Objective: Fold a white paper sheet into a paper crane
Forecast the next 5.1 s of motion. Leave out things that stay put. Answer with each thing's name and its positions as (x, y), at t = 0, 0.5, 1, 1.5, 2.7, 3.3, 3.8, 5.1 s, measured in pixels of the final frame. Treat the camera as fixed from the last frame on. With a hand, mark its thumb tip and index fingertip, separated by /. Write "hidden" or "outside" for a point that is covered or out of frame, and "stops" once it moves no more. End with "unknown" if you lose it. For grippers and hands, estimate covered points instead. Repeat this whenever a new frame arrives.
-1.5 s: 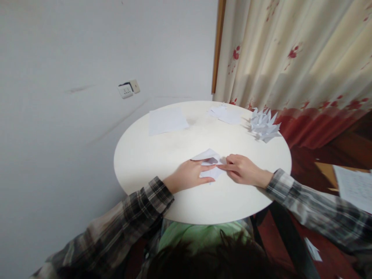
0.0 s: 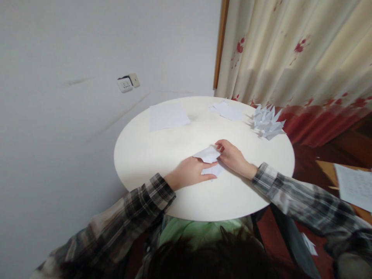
right hand: (220, 155)/(216, 147) (219, 155)/(216, 147) (220, 155)/(218, 147) (219, 156)/(218, 142) (215, 151)/(214, 149) (215, 153)/(213, 151) (214, 148)/(215, 150) (212, 142)/(209, 142)

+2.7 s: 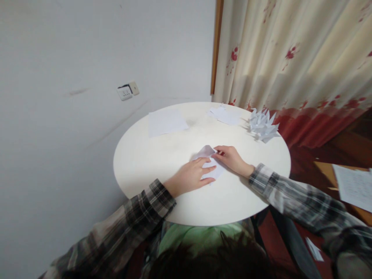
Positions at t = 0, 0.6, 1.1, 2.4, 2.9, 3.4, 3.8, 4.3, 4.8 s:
right hand: (212, 156)/(211, 153) (212, 157)/(210, 155) (211, 153)/(212, 155) (209, 147)/(206, 147) (208, 146)/(207, 146) stops

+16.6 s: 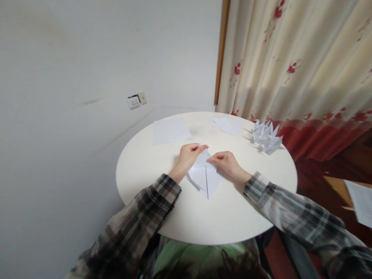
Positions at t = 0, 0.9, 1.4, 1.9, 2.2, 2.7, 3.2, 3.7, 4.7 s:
white folded origami paper: (205, 173) (205, 171) (206, 172) (211, 167) (208, 163) stops
left hand: (208, 146)/(207, 150) (207, 164)/(204, 166) (207, 164)/(203, 166) (212, 166)/(215, 163) (215, 177)/(218, 172) (215, 176)/(219, 171) (216, 176)/(222, 171) (213, 177)/(221, 172) (205, 164)/(199, 151)
right hand: (208, 160)/(209, 164) (210, 166)/(213, 169) (212, 168)/(213, 167) (215, 164)/(218, 165) (216, 165)/(219, 166) (218, 163)/(219, 165) (217, 162)/(219, 165) (217, 162)/(220, 166) (216, 162)/(217, 163)

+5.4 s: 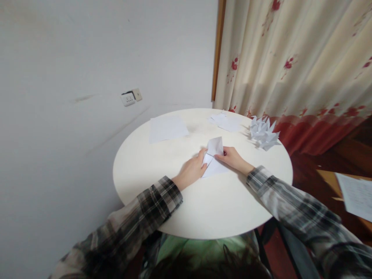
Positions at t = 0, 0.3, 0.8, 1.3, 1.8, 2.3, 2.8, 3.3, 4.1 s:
white folded origami paper: (213, 157) (214, 155) (215, 154) (217, 163) (216, 161) (221, 162) stops
left hand: (205, 164)/(207, 150) (207, 167)/(209, 147) (208, 165)/(207, 147) (204, 159)/(205, 145) (204, 159)/(207, 148) (208, 176)/(217, 173) (213, 178)/(214, 177) (213, 178)/(210, 175) (213, 178)/(216, 171)
right hand: (215, 156)/(218, 156) (219, 151)/(223, 135) (208, 159)/(213, 165) (203, 174)/(216, 175) (206, 167)/(216, 171) (213, 163)/(217, 165) (213, 162)/(215, 169) (214, 162)/(220, 169) (217, 163)/(219, 166)

